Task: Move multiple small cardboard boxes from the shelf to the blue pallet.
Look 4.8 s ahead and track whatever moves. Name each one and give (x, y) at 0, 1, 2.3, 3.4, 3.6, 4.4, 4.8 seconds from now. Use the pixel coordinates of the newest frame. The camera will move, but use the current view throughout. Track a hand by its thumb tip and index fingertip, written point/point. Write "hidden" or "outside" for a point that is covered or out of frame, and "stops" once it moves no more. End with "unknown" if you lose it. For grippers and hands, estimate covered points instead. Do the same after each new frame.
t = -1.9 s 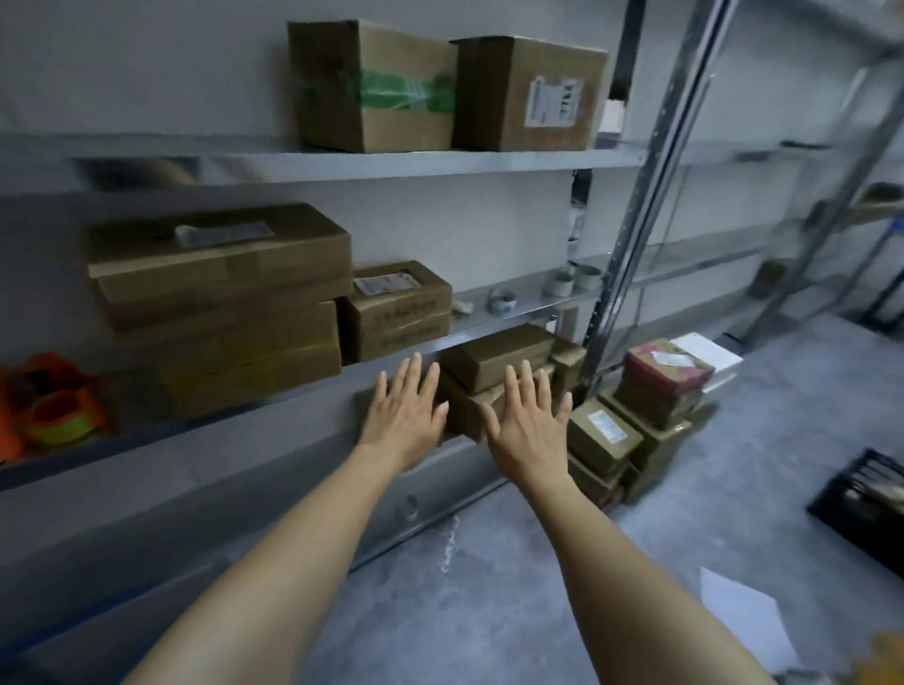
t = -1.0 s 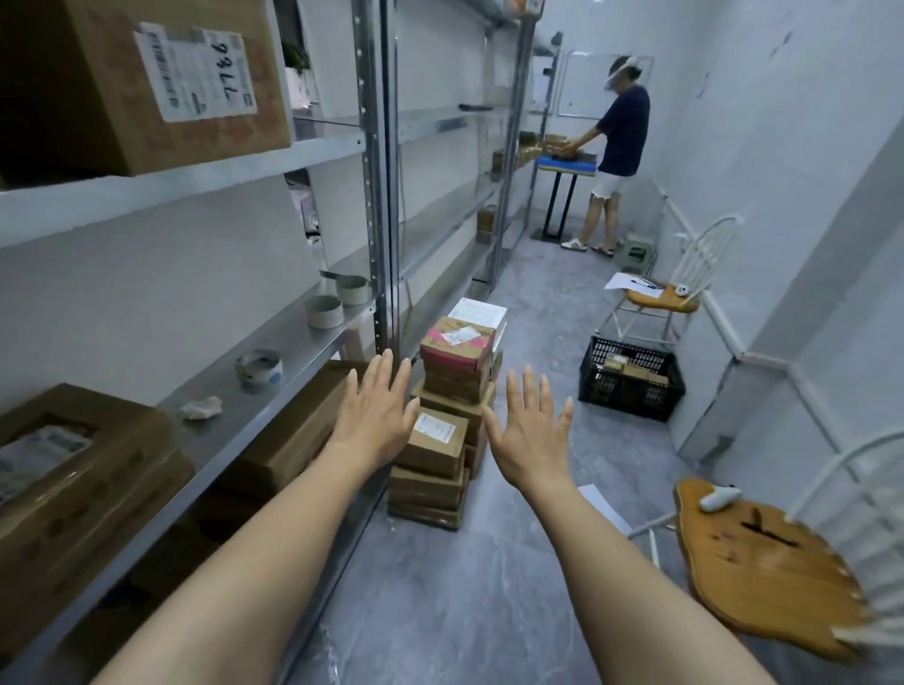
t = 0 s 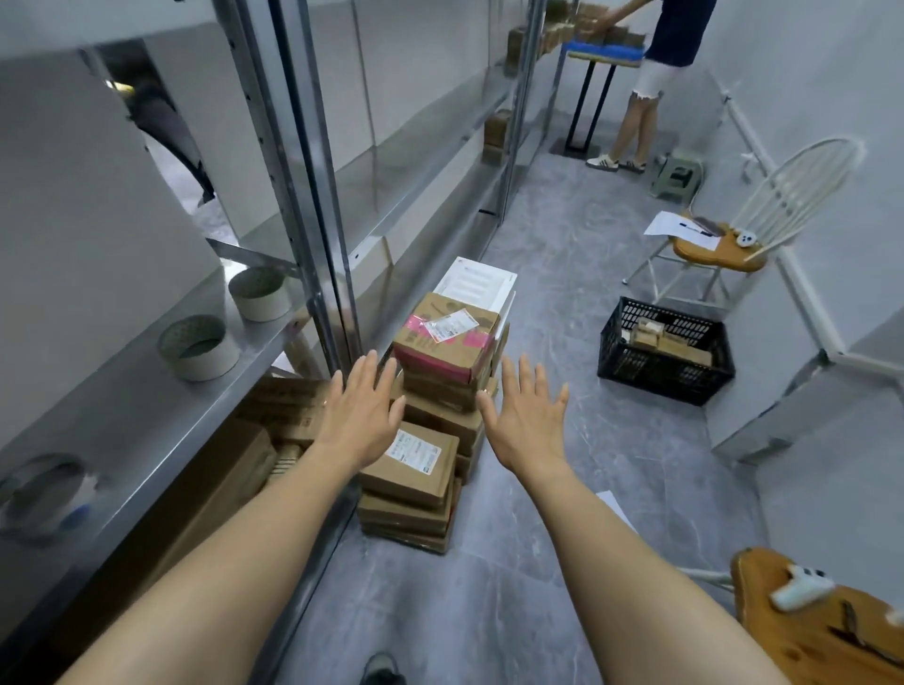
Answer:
small cardboard box with large white shipping label: (411, 460) (411, 460) (438, 423) (407, 394) (349, 451) hidden hidden
left hand: (403, 390)/(392, 349) (404, 425)/(396, 406) (412, 402)/(402, 380) (327, 391)/(281, 356) (235, 466)/(164, 424) unknown
right hand: (483, 388)/(508, 352) (447, 428)/(463, 414) (468, 421)/(486, 401) (452, 346)/(456, 300) (400, 382)/(402, 324) unknown

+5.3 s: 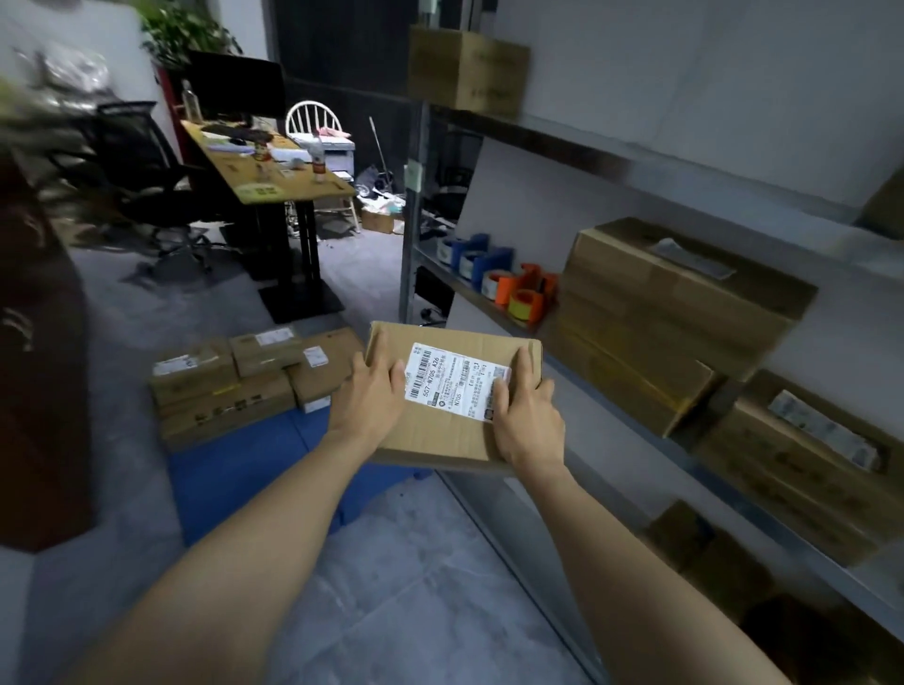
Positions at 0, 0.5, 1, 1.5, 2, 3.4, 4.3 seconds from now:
small cardboard box with large white shipping label: (449, 391) (376, 329) (380, 266) (359, 245) (335, 220) (335, 282) (331, 322)
left hand: (394, 359)/(378, 320) (331, 310)/(312, 280) (338, 260)/(319, 240) (323, 242)/(304, 229) (305, 221)/(291, 213) (318, 283)/(307, 279) (315, 321)/(305, 315)
right hand: (499, 374)/(526, 344) (420, 319)/(439, 294) (411, 257)/(421, 238) (385, 237)/(393, 221) (362, 219)/(372, 204) (353, 276)/(357, 269) (344, 316)/(349, 310)

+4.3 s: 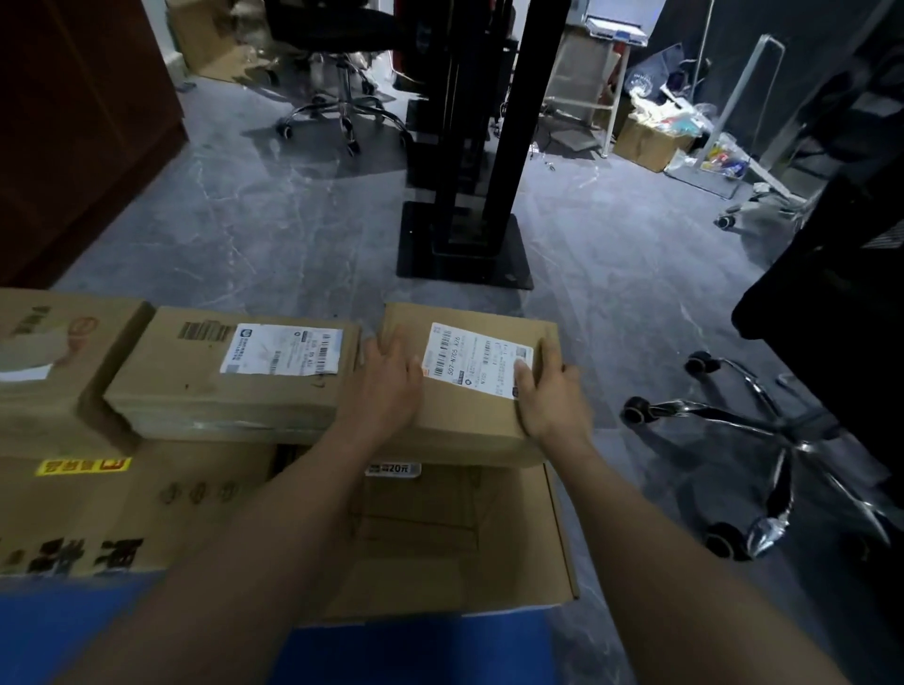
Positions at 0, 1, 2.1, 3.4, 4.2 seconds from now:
small cardboard box with large white shipping label: (466, 379) (451, 375) (428, 369) stops
left hand: (414, 351)/(395, 313) (406, 355)/(395, 338) unknown

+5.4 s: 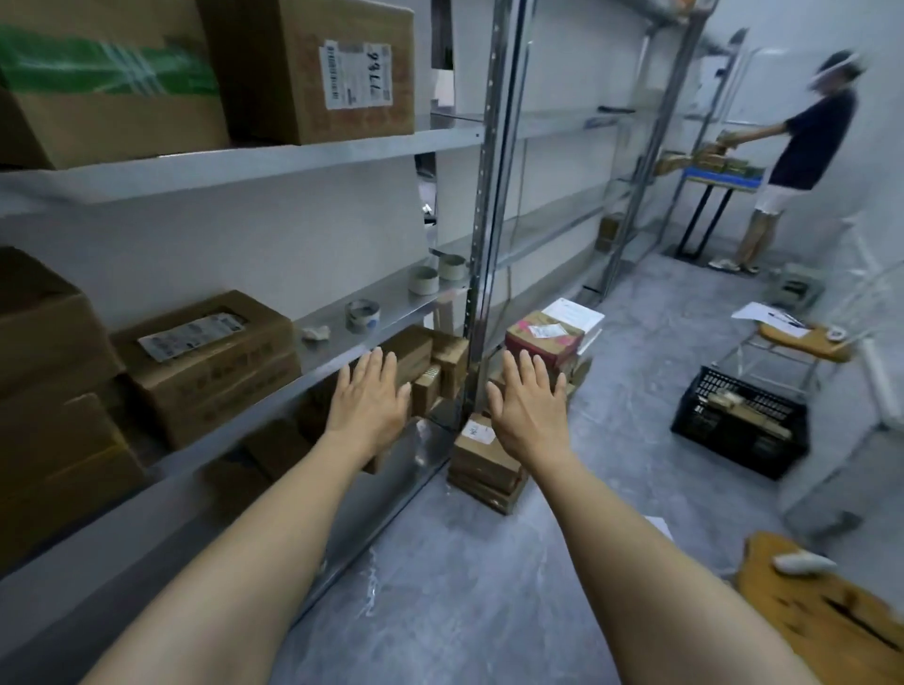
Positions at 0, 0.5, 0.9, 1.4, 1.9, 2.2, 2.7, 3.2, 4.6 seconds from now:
flat cardboard box with torn label and red print: (487, 451) (487, 451) (487, 451) (487, 451) (487, 451) (487, 451) (487, 451) (490, 449) (538, 367)
left hand: (406, 379)/(389, 347) (484, 343)/(469, 317) (488, 316)/(479, 296) (507, 305)/(502, 291) (514, 329)/(508, 319) (510, 361)/(505, 353) (492, 407)/(486, 399) (474, 426)/(471, 415) (514, 339)/(513, 328)
right hand: (492, 380)/(508, 348) (577, 359)/(591, 335) (558, 330)/(573, 314) (557, 322)/(571, 314) (556, 341)/(567, 334) (542, 372)/(553, 367) (524, 424)/(534, 420) (511, 444)/(523, 440) (573, 357)/(584, 349)

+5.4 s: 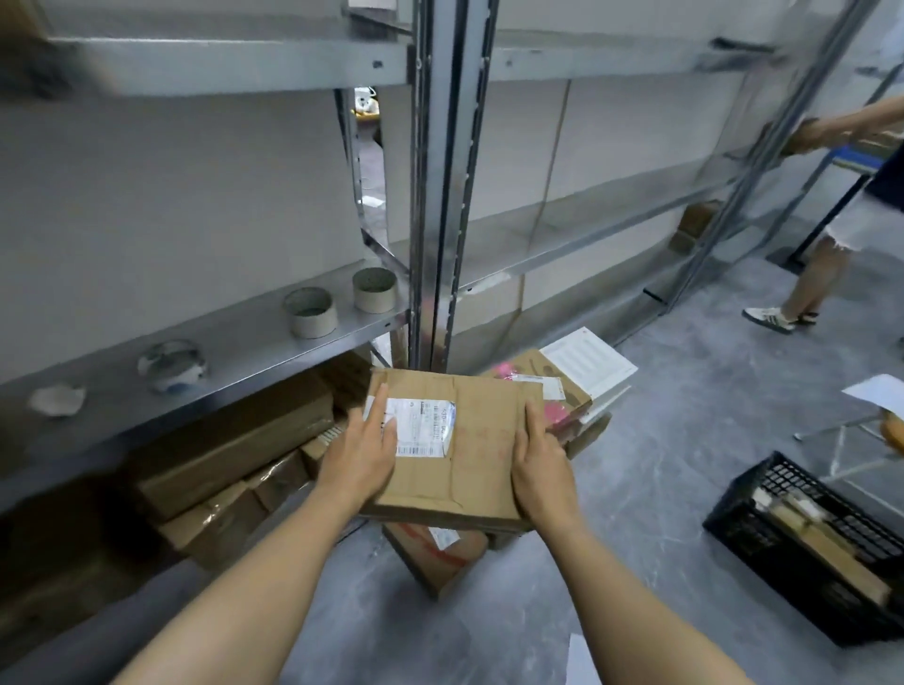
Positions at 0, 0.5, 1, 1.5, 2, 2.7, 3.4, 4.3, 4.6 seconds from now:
flat cardboard box with torn label and red print: (451, 446) (239, 528) outside outside hidden hidden hidden hidden hidden
left hand: (391, 415)/(380, 378) (133, 522)/(106, 473) outside unknown
right hand: (519, 424)/(532, 393) (315, 466)/(331, 418) outside outside unknown

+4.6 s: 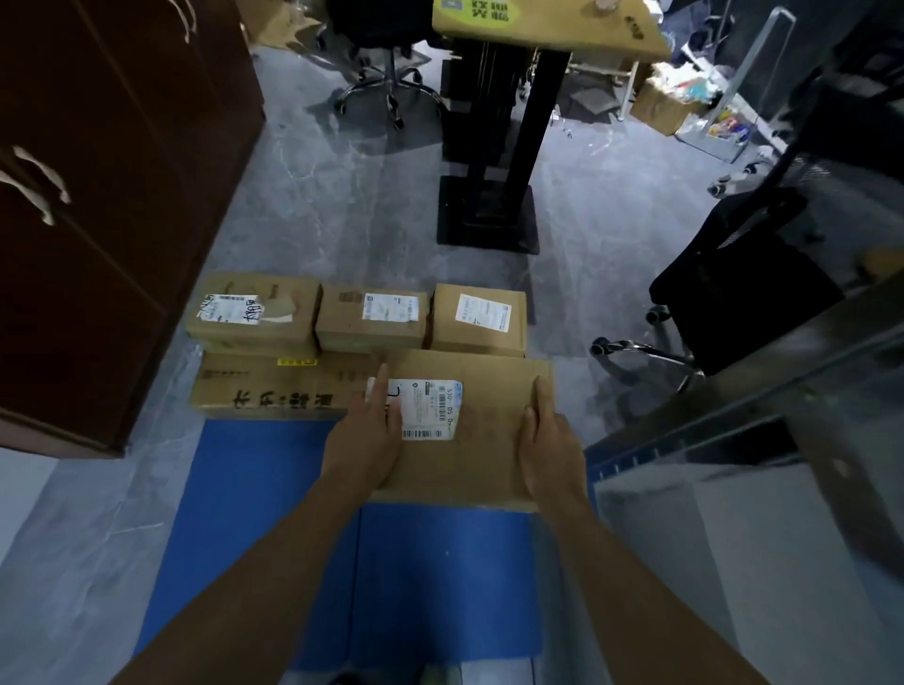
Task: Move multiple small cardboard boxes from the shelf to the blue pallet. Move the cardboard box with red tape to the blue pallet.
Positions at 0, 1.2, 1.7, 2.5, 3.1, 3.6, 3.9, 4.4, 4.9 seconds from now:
flat cardboard box with torn label and red print: (458, 427) (455, 384) (454, 384) (442, 390) (442, 390) (442, 390) (442, 390) (442, 390) hidden
left hand: (394, 397)/(381, 359) (418, 369)/(409, 348) (419, 367)/(411, 347) (423, 294)/(409, 268) (403, 316)/(392, 241) unknown
right hand: (528, 407)/(546, 375) (498, 373)/(507, 355) (495, 371)/(506, 353) (496, 317)/(522, 287) (544, 358)/(615, 295) unknown

